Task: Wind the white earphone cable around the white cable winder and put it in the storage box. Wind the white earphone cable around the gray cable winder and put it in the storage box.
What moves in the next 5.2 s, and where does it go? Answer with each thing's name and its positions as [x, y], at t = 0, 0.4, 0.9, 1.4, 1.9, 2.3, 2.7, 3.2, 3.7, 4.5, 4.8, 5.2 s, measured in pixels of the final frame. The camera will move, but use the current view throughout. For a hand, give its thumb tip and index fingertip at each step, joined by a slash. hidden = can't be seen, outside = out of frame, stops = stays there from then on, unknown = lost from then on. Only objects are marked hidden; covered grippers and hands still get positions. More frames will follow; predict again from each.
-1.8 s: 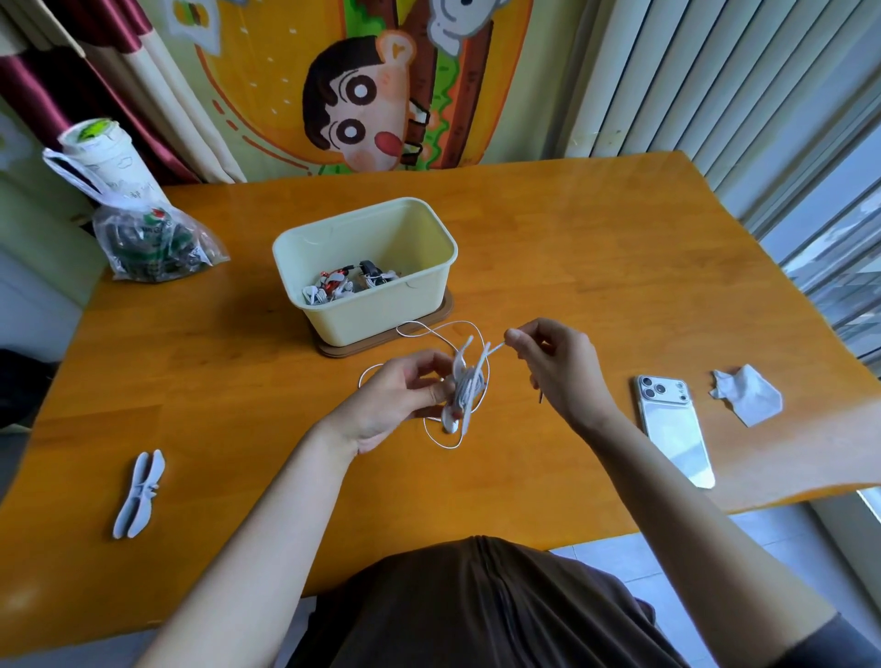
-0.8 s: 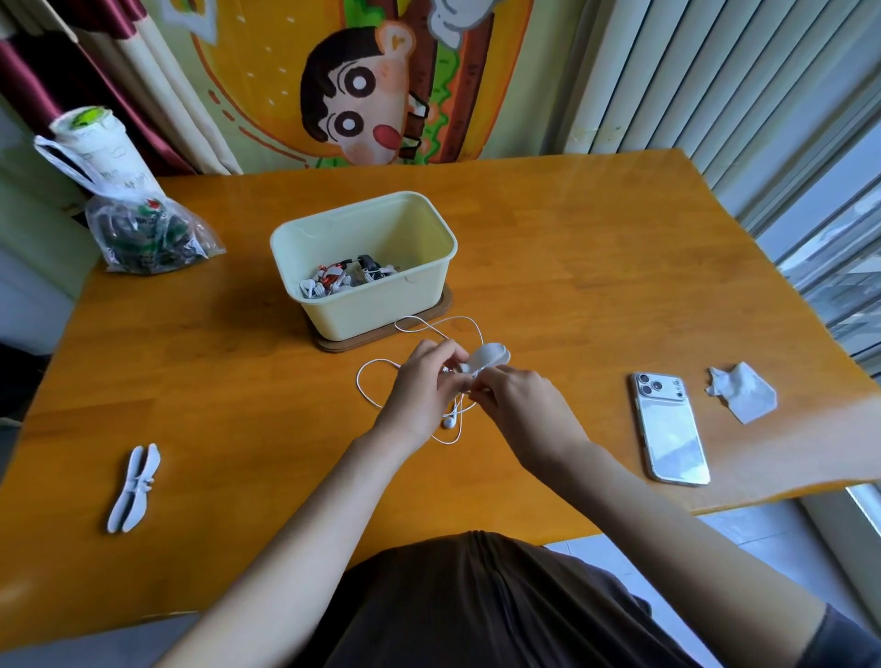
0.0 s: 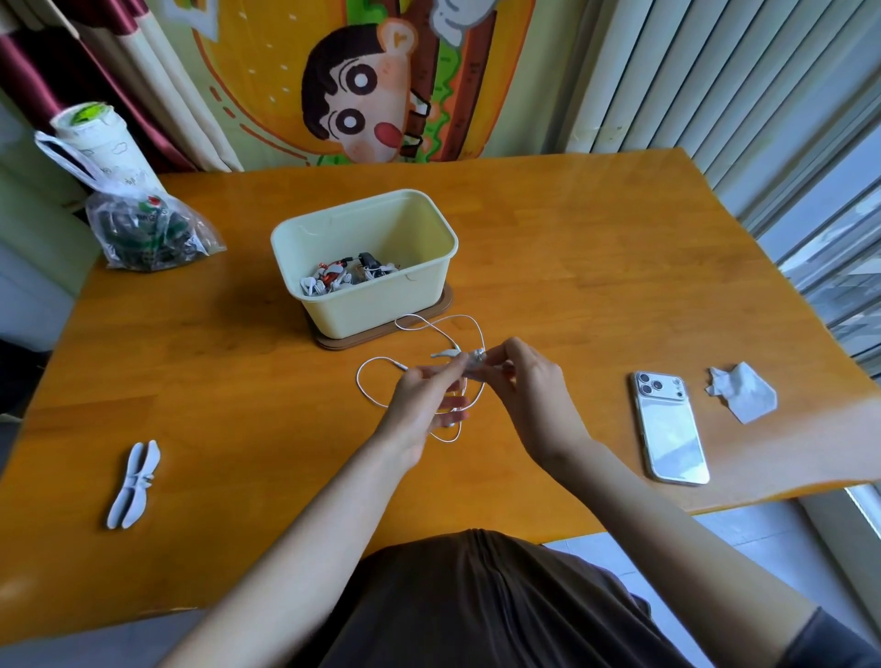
white cable winder with wound earphones: [465, 361] [465, 377] [467, 367] [463, 361] [441, 345] [431, 340] [428, 332] [424, 335] [419, 325] [355, 235] [348, 260] [348, 262]
left hand: [466, 357]/[465, 369] [465, 362]/[461, 361] [461, 356]/[472, 341] [457, 349]/[475, 344] [440, 343]/[450, 330] [431, 340]/[440, 322] [428, 335]/[435, 314] [421, 337]/[427, 320] [418, 326]/[423, 314] [347, 284]/[339, 271] [321, 308]/[332, 295] [322, 307]/[331, 296]
right hand: [470, 364]/[488, 367] [484, 378]/[480, 369] [482, 365]/[485, 367] [479, 356]/[478, 356] [461, 344]/[459, 336] [450, 340]/[443, 334] [443, 338]/[439, 337] [447, 343]/[434, 333] [447, 335]/[441, 294] [363, 251]/[379, 257] [361, 280]/[373, 269] [349, 288]/[373, 273]

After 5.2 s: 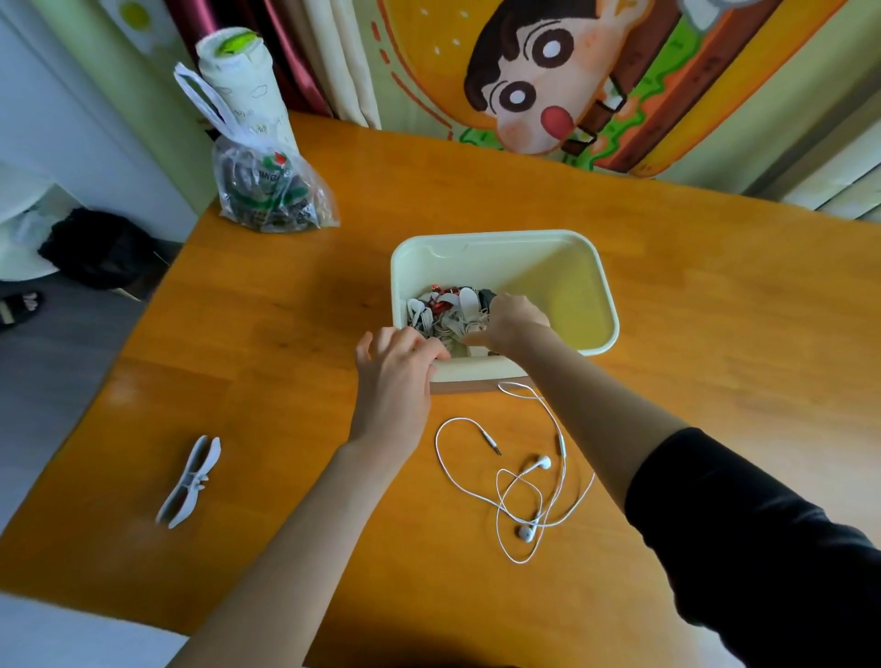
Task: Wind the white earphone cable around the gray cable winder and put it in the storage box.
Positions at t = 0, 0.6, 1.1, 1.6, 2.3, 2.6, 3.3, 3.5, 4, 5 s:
white wired earphones: [527, 481] [527, 481] [526, 460] [524, 460] [530, 461] [540, 463] [526, 454] [549, 391] [543, 427] [525, 530]
left hand: [426, 367]/[440, 357] [437, 434]/[456, 418] [471, 502]/[472, 489] [501, 542]/[497, 514] [542, 513]/[547, 539] [538, 476]/[542, 481] [594, 462]/[612, 405] [555, 434]/[567, 470] [523, 456]/[524, 492] [449, 509]/[457, 521]
right hand: [460, 335]/[496, 332] [504, 432]/[505, 415] [512, 531]/[516, 500] [515, 518]/[523, 513] [573, 451]/[570, 456] [588, 451]/[588, 429] [598, 434]/[590, 465] [720, 396]/[689, 428] [698, 457]/[709, 401] [585, 461]/[566, 478]

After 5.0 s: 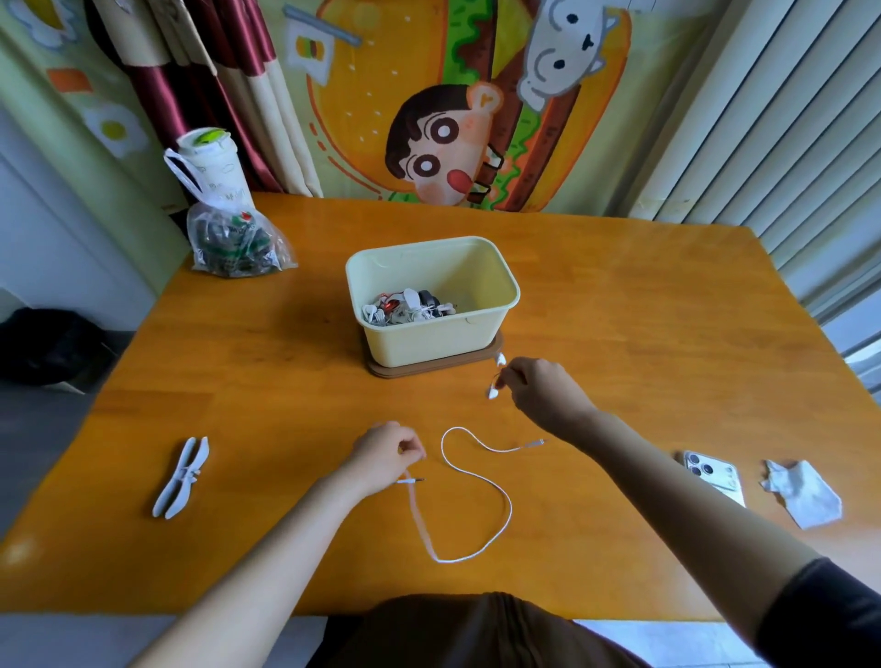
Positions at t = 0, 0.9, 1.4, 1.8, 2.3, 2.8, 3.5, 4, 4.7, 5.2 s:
white wired earphones: [489, 481] [456, 514] [462, 492] [486, 502] [487, 498] [489, 499] [491, 476] [483, 486] [496, 475] [507, 475]
gray cable winder: [183, 475] [210, 474] [403, 448] [429, 430] [443, 434] [458, 434] [462, 445] [432, 383] [449, 420] [466, 442]
left hand: [418, 448]/[426, 456] [213, 495]/[198, 480] [405, 440]/[400, 443] [430, 435]/[417, 432] [440, 439]/[445, 422] [448, 435]/[460, 422] [460, 436]/[466, 436] [427, 384]/[439, 382] [446, 423]/[452, 418] [467, 437]/[473, 436]
right hand: [506, 365]/[498, 386] [358, 451]/[363, 470] [390, 378]/[384, 396] [446, 421]/[444, 445] [460, 432]/[455, 451] [466, 437]/[467, 444] [485, 393]/[489, 392] [467, 422]/[462, 438] [488, 384]/[486, 396] [493, 378]/[499, 379]

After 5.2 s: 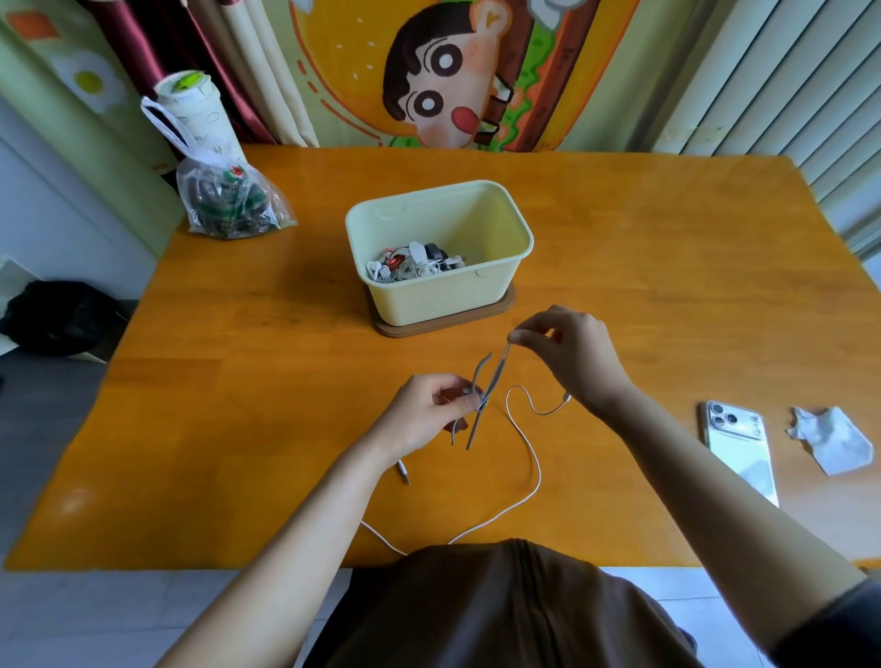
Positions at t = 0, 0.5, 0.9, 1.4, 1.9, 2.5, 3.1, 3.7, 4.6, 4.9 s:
white wired earphones: [522, 432] [531, 444] [534, 510] [558, 460] [546, 461] [552, 480] [560, 463] [532, 444] [530, 459] [521, 458]
gray cable winder: [479, 401] [502, 371] [463, 322] [482, 389] [493, 359] [459, 342] [505, 370] [486, 335] [467, 358] [507, 395]
left hand: [480, 396]/[486, 394] [497, 372]/[507, 363] [463, 323]/[471, 317] [484, 391]/[479, 380] [491, 370]/[498, 358] [460, 355]/[457, 347] [507, 382]/[507, 367] [486, 341]/[489, 320] [466, 367]/[463, 354] [498, 406]/[503, 383]
right hand: [506, 334]/[512, 334] [514, 343]/[516, 352] [485, 371]/[478, 396] [512, 349]/[513, 372] [517, 342]/[515, 374] [484, 376]/[478, 395] [522, 338]/[526, 360] [536, 307]/[525, 320] [499, 365]/[491, 383] [529, 334]/[529, 353]

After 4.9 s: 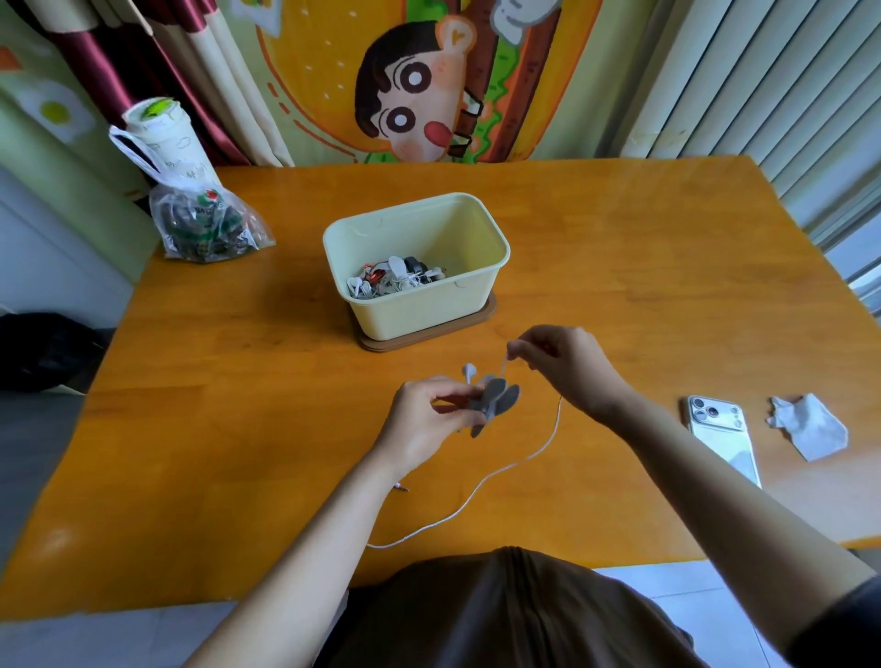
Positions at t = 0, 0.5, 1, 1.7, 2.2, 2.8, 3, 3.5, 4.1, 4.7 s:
white wired earphones: [509, 466] [510, 521] [494, 469] [521, 472] [511, 516] [530, 454] [555, 468] [525, 466] [459, 387] [580, 461]
gray cable winder: [491, 404] [441, 339] [458, 377] [459, 325] [431, 329] [472, 385] [497, 389] [458, 326] [408, 346] [485, 390]
left hand: [484, 415]/[487, 392] [438, 345]/[440, 326] [456, 388]/[455, 370] [458, 337]/[465, 316] [429, 335]/[427, 323] [465, 397]/[467, 377] [493, 401]/[495, 379] [457, 335]/[462, 313] [407, 346]/[410, 343] [485, 392]/[487, 381]
right hand: [509, 342]/[510, 361] [470, 381]/[465, 409] [493, 347]/[483, 370] [482, 356]/[479, 384] [476, 388]/[462, 403] [521, 333]/[516, 356] [518, 334]/[517, 358] [478, 370]/[476, 402] [479, 398]/[473, 422] [520, 344]/[516, 368]

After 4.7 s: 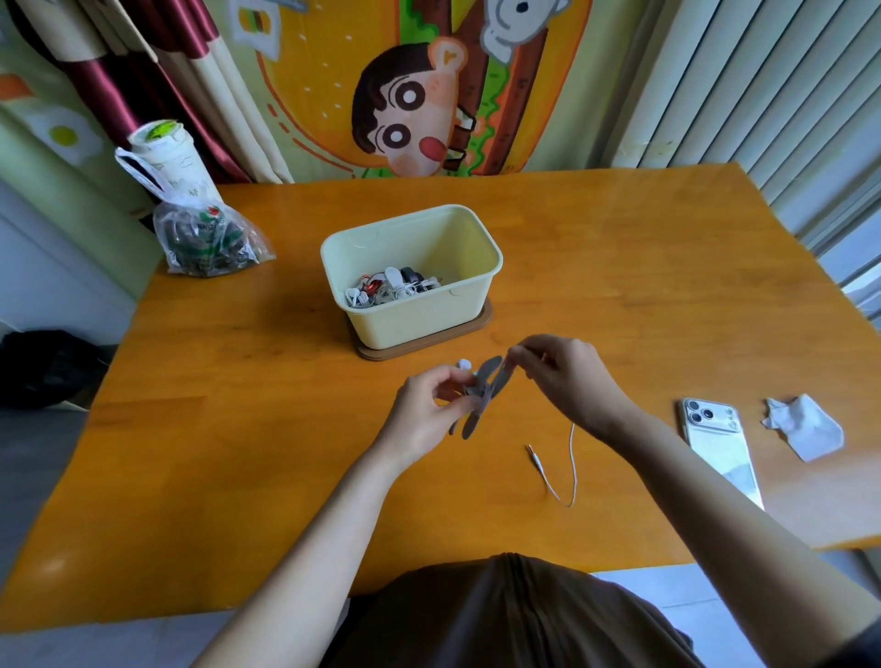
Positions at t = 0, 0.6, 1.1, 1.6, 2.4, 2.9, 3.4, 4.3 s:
white wired earphones: [573, 461] [463, 347] [457, 385] [500, 387] [453, 358] [474, 387] [481, 355] [487, 398]
gray cable winder: [479, 394] [454, 345] [460, 395] [496, 404] [450, 350] [484, 396] [477, 356] [486, 400]
left hand: [479, 396]/[480, 385] [453, 347]/[460, 334] [453, 403]/[456, 388] [489, 410]/[494, 391] [449, 355]/[449, 342] [477, 404]/[479, 388] [472, 361]/[479, 343] [480, 399]/[485, 386]
right hand: [511, 348]/[508, 371] [489, 391]/[483, 417] [504, 371]/[497, 391] [516, 349]/[511, 364] [468, 395]/[457, 418] [516, 364]/[510, 381] [501, 383]/[496, 403] [512, 374]/[510, 379]

